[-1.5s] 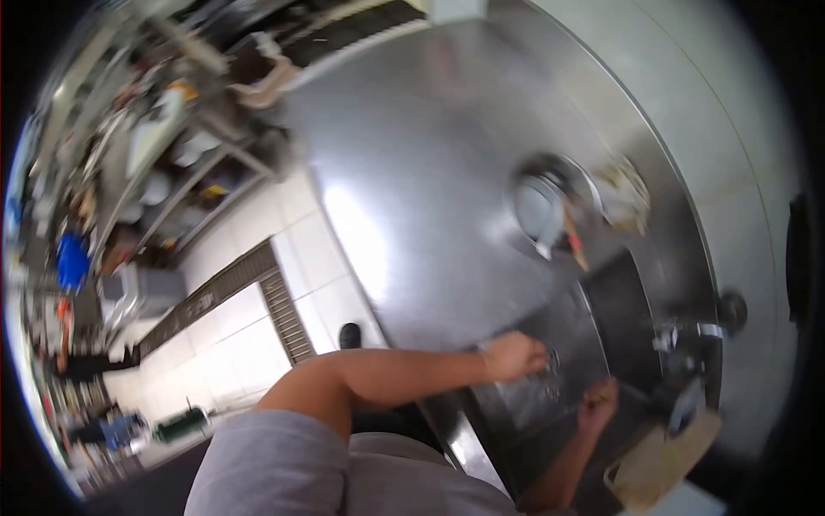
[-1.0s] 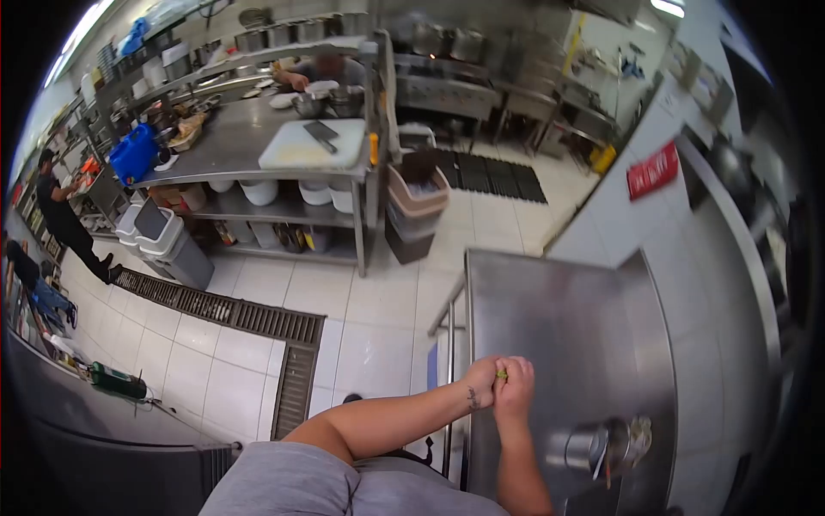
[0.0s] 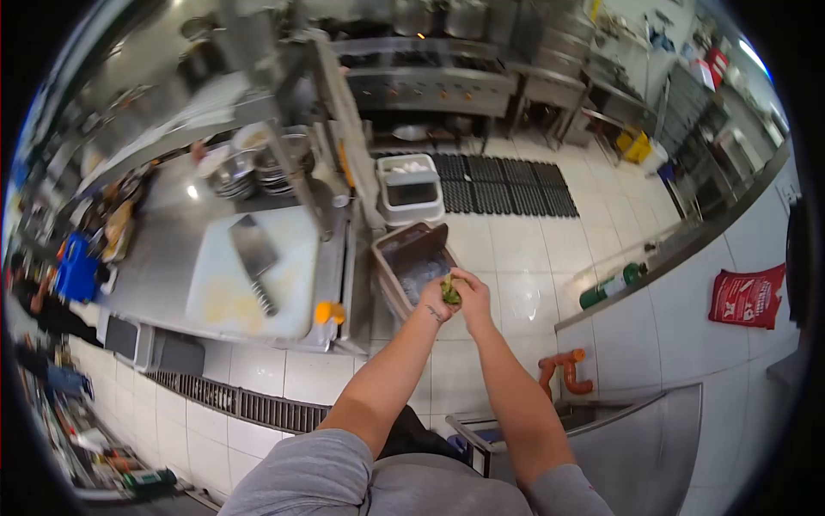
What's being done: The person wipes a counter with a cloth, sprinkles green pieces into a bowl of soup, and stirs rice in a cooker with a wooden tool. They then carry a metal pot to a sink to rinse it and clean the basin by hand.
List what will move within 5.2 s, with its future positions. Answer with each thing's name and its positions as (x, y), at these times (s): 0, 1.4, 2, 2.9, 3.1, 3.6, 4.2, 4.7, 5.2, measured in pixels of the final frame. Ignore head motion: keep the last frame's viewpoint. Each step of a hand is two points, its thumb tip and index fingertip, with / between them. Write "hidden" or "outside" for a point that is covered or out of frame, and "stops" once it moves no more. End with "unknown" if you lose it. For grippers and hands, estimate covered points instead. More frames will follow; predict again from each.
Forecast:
left hand: (446, 275)/(457, 275) (493, 281)/(495, 286) outside unknown
right hand: (454, 281)/(453, 271) (574, 386)/(562, 395) unknown

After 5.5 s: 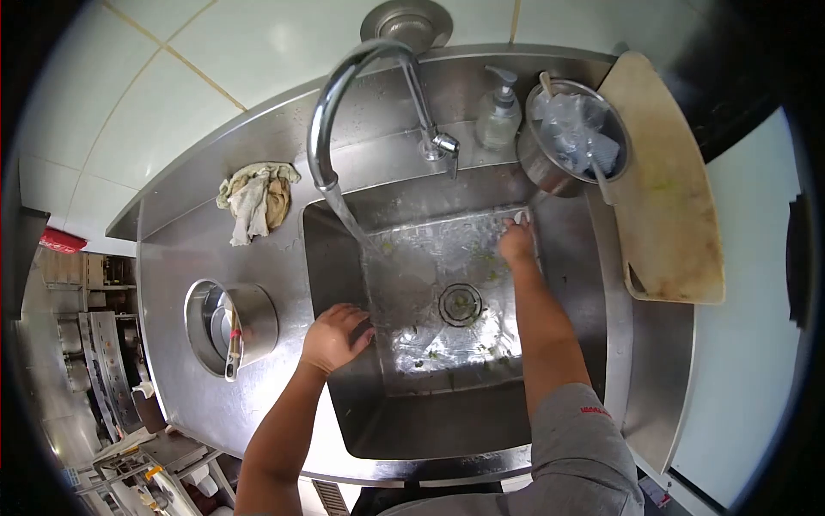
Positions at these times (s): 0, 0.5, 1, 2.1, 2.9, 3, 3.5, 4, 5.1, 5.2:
small white cap: (521, 218) (545, 208) (607, 181) hidden hidden hidden hidden hidden hidden hidden
right hand: (510, 230)/(509, 219) (521, 251)/(523, 242) (585, 202)/(592, 181) (497, 303)/(501, 304) (473, 251)/(479, 237) (473, 239)/(478, 224) (451, 236)/(452, 226) (437, 300)/(441, 288) (417, 352)/(413, 338) (412, 359)/(412, 348)

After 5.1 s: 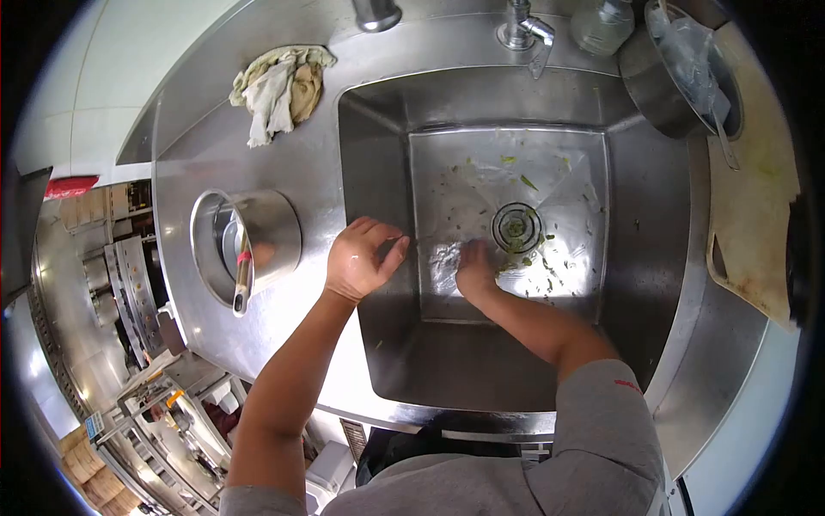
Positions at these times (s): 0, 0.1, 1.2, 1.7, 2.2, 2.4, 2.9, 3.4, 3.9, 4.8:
right hand: (463, 277)/(460, 259) (457, 286)/(458, 271) (377, 329)/(379, 326) (495, 265)/(498, 260) (562, 257)/(563, 263) (532, 218)/(554, 210) (510, 234)/(510, 229) (510, 235)/(513, 233) (504, 216)/(503, 213) (463, 188)/(460, 183)

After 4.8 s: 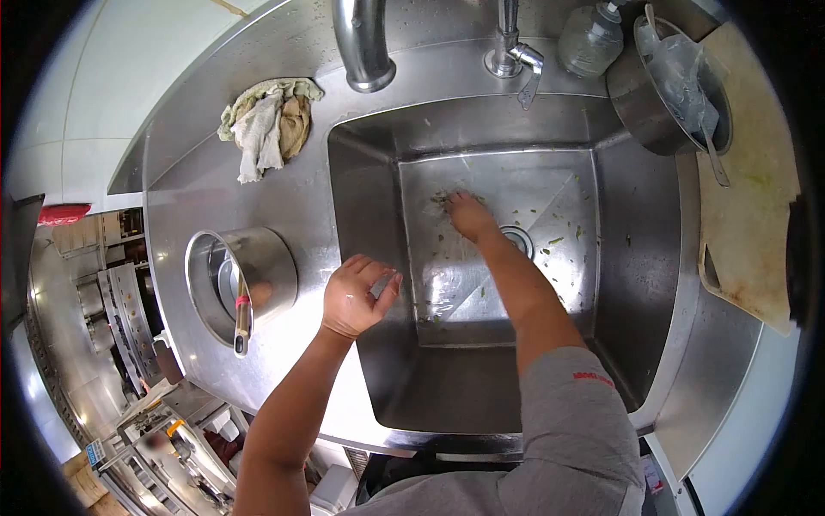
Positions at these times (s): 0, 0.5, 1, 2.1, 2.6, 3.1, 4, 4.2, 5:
right hand: (455, 215)/(451, 210) (461, 205)/(460, 197) (540, 227)/(538, 219) (502, 255)/(505, 251) (556, 233)/(558, 231) (510, 211)/(509, 208) (499, 211)/(500, 199) (498, 246)/(495, 236) (505, 252)/(503, 247)

